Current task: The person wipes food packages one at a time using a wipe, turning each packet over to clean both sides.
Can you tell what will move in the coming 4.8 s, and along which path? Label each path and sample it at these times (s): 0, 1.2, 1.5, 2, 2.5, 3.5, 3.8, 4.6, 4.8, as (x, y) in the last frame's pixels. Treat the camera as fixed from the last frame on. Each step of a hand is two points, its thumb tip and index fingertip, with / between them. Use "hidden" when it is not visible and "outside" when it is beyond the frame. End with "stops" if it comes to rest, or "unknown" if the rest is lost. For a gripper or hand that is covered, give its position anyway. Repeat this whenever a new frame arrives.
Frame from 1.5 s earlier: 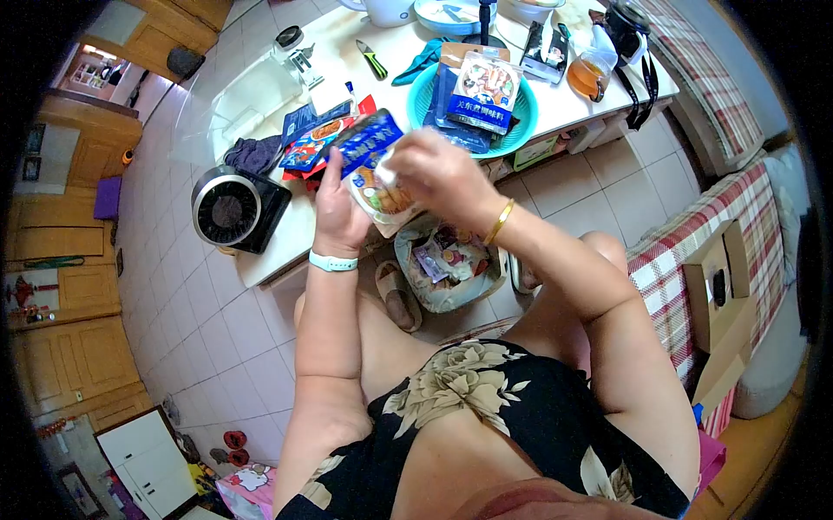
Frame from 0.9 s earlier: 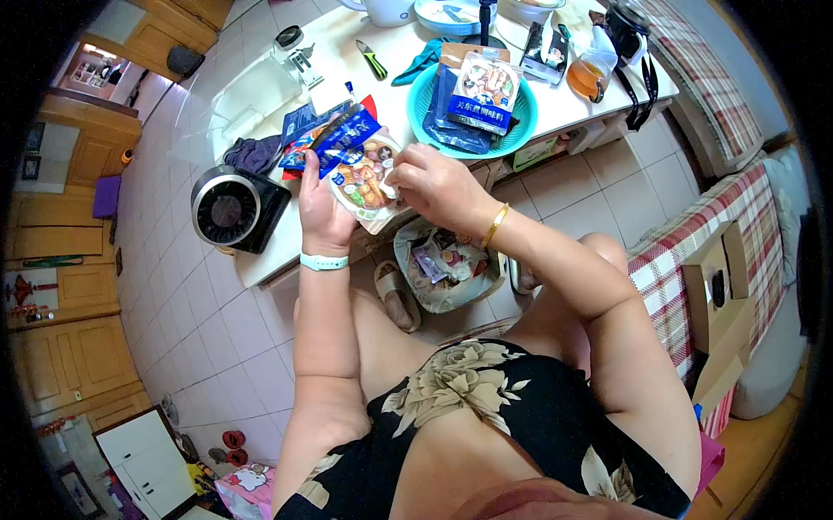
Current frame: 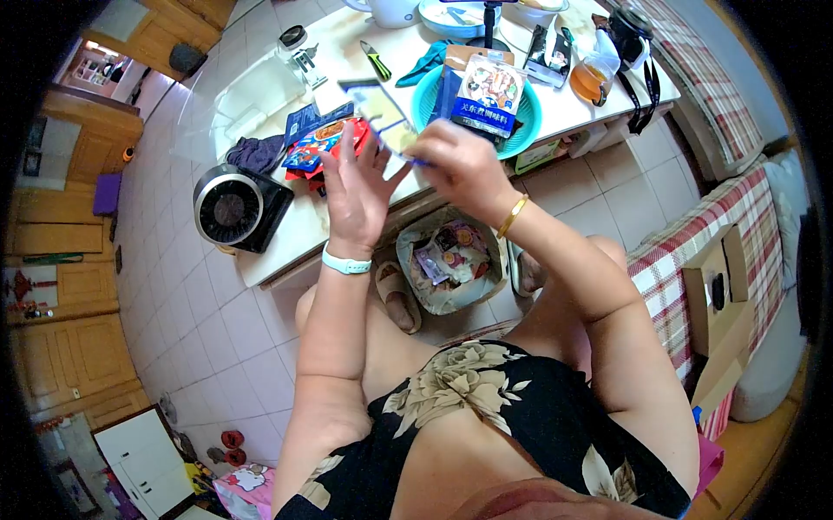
blue and beige oden seasoning packet: (383, 117) (402, 175) (373, 164) (399, 178) (402, 181) (369, 169) (395, 181) (372, 167) (372, 166)
white wipe: hidden (388, 173) (379, 221) (397, 123) (414, 137) (381, 237) (420, 141) (374, 201) (375, 199)
left hand: (317, 149)/(359, 122) (357, 145)/(412, 124) (316, 148)/(384, 120) (339, 146)/(414, 127) (356, 147)/(412, 133) (313, 147)/(381, 120) (336, 148)/(400, 132) (319, 150)/(375, 122) (313, 153)/(370, 125)
right hand: (424, 164)/(414, 152) (408, 179)/(389, 162) (394, 223)/(380, 217) (423, 148)/(405, 124) (430, 146)/(415, 135) (393, 237)/(387, 231) (435, 141)/(424, 130) (394, 222)/(377, 206) (400, 208)/(382, 198)

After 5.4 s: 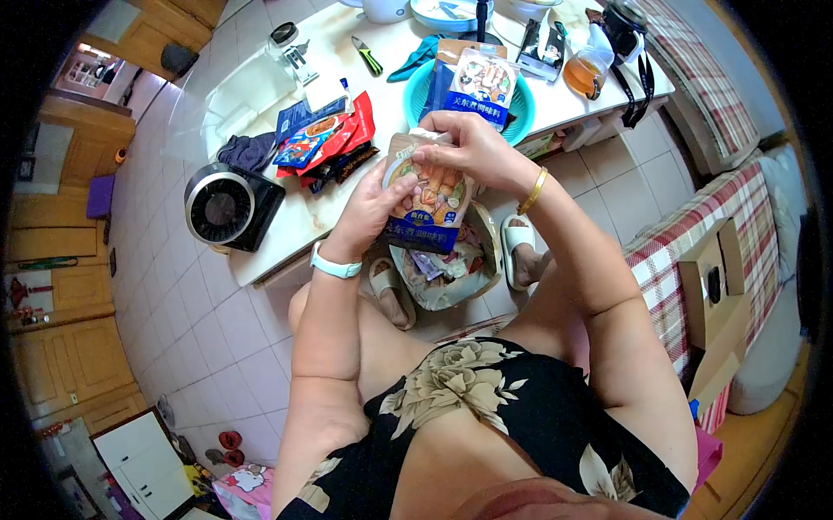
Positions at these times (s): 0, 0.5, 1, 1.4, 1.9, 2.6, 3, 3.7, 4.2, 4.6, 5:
blue and beige oden seasoning packet: (427, 194) (416, 174) (408, 175) (399, 178) (386, 166) (390, 169) (368, 160) (347, 149) (353, 143) (369, 143) (426, 161)
white wipe: (427, 134) (424, 113) (427, 121) (395, 149) (391, 163) (408, 135) (396, 175) (404, 189) (409, 187) (396, 200) (375, 134)
left hand: (416, 178)/(421, 162) (396, 158)/(409, 146) (386, 154)/(395, 137) (372, 149)/(401, 135) (342, 143)/(383, 123) (335, 141)/(378, 121) (322, 141)/(361, 120) (292, 143)/(323, 116) (310, 141)/(335, 117) (318, 140)/(363, 117) (384, 151)/(421, 139)
right hand: (417, 157)/(419, 151) (434, 128)/(426, 110) (443, 129)/(431, 119) (414, 159)/(399, 139) (406, 166)/(396, 154) (424, 145)/(414, 133) (406, 175)/(404, 169) (402, 168)/(389, 164) (400, 143)/(388, 141) (396, 192)/(380, 179) (410, 169)/(378, 147)

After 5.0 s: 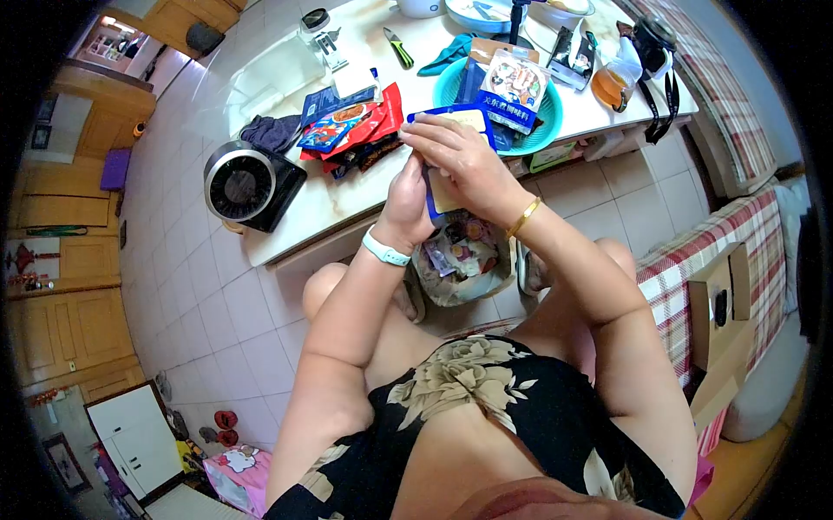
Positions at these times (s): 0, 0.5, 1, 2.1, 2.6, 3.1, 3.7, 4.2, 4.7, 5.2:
blue and beige oden seasoning packet: (453, 156) (427, 146) (502, 83) (513, 86) stops
white wipe: (409, 123) (484, 94) (550, 77) (484, 122) (462, 142) (484, 126) (499, 132) (458, 146) (455, 153) (395, 118)
tan and navy sauce pouch: (329, 104) (329, 104) (329, 104) (329, 104) (329, 104) (325, 103) (319, 64) (372, 113) (372, 131) (382, 129)
left hand: (414, 142)/(451, 133) (386, 128)/(430, 118) (447, 156)/(450, 144) (334, 136)/(331, 135) (356, 144)/(348, 145) (372, 96)/(363, 86) (284, 47)/(284, 50) (300, 96)/(323, 83) (310, 121)/(348, 96) (356, 126)/(382, 103)
right hand: (440, 162)/(411, 137) (495, 104)/(485, 96) (518, 69)/(517, 65) (460, 101)/(458, 93) (435, 129)/(436, 124) (460, 106)/(457, 105) (476, 109)/(472, 106) (430, 126)/(433, 109) (425, 133)/(429, 141) (398, 153)/(381, 123)

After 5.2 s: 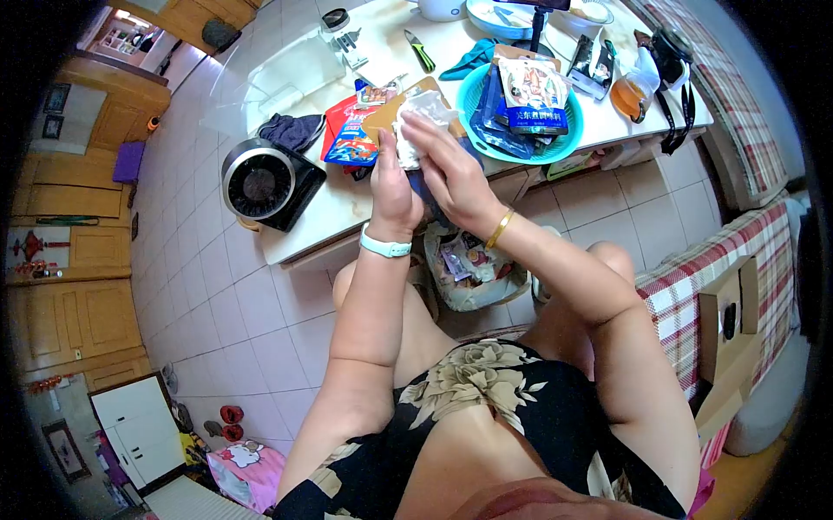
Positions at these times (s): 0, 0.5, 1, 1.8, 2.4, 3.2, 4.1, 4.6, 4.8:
white wipe: (422, 123) (424, 132) (469, 98) (422, 130) (437, 126) (439, 137) (467, 112) (481, 106) (447, 105)
tan and navy sauce pouch: (407, 134) (444, 173) (458, 169) (426, 156) (420, 149) (397, 142) (391, 129) (384, 127) (395, 129)
left hand: (382, 130)/(407, 107) (402, 133)/(426, 108) (422, 133)/(448, 108) (375, 133)/(413, 111) (363, 130)/(404, 105) (338, 136)/(372, 111) (369, 129)/(393, 112) (357, 128)/(385, 108) (367, 127)/(395, 106)
right hand: (423, 158)/(407, 127) (431, 134)/(426, 123) (478, 99)/(473, 85) (439, 157)/(420, 140) (458, 141)/(444, 126) (456, 148)/(445, 132) (472, 111)/(467, 104) (503, 117)/(490, 104) (469, 127)/(457, 110)

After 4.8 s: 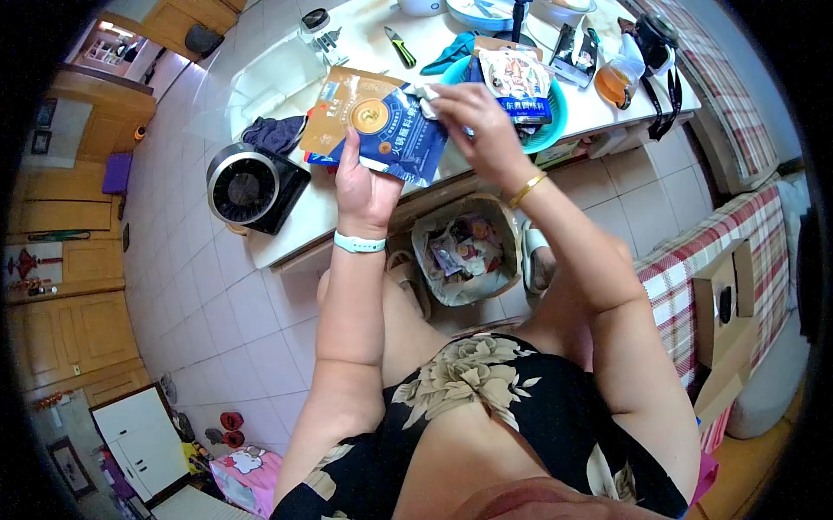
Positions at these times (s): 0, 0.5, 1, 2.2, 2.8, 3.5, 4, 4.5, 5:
white wipe: (426, 99) (403, 140) (441, 140) (431, 94) (435, 118) (434, 103) (404, 137) (442, 121) (443, 260)
tan and navy sauce pouch: (375, 126) (359, 129) (369, 125) (411, 155) (444, 168) (448, 170) (409, 153) (403, 155) (411, 255)
left hand: (347, 126)/(375, 103) (330, 134)/(355, 110) (330, 131)/(361, 108) (360, 130)/(410, 110) (395, 132)/(445, 123) (394, 133)/(448, 124) (349, 136)/(402, 116) (337, 158)/(390, 129) (372, 251)/(409, 214)
right hand: (449, 120)/(436, 103) (429, 160)/(412, 152) (435, 124)/(428, 127) (409, 150)/(413, 102) (447, 119)/(436, 103) (442, 117)/(436, 105) (420, 165)/(413, 153) (455, 157)/(444, 130) (468, 292)/(446, 280)

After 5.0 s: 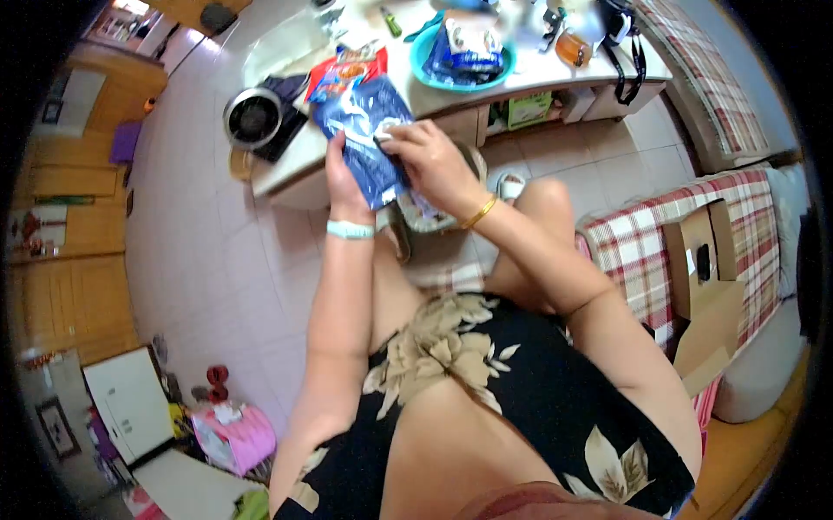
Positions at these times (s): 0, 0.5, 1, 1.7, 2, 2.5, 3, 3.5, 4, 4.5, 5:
white wipe: (388, 131) (518, 203) (402, 279) (396, 177) (406, 77) (405, 54) (446, 40) (417, 48) (382, 60) (421, 41) (424, 39)
tan and navy sauce pouch: (370, 139) (348, 201) (385, 182) (382, 128) (385, 76) (386, 65) (423, 77) (434, 64) (396, 55) (419, 66) (427, 75)
left hand: (340, 130)/(371, 113) (294, 197)/(329, 154) (311, 187)/(375, 139) (333, 130)/(379, 100) (347, 77)/(385, 55) (361, 61)/(395, 50) (393, 63)/(429, 61) (402, 59)/(409, 54) (359, 76)/(396, 61) (393, 60)/(428, 51) (403, 66)/(437, 61)
right hand: (408, 159)/(390, 145) (534, 226)/(522, 217) (433, 291)/(408, 294) (424, 196)/(410, 191) (424, 97)/(413, 87) (415, 70)/(408, 60) (454, 49)/(449, 40) (448, 42)/(444, 48) (390, 89)/(380, 69) (433, 55)/(420, 38) (432, 51)/(425, 36)

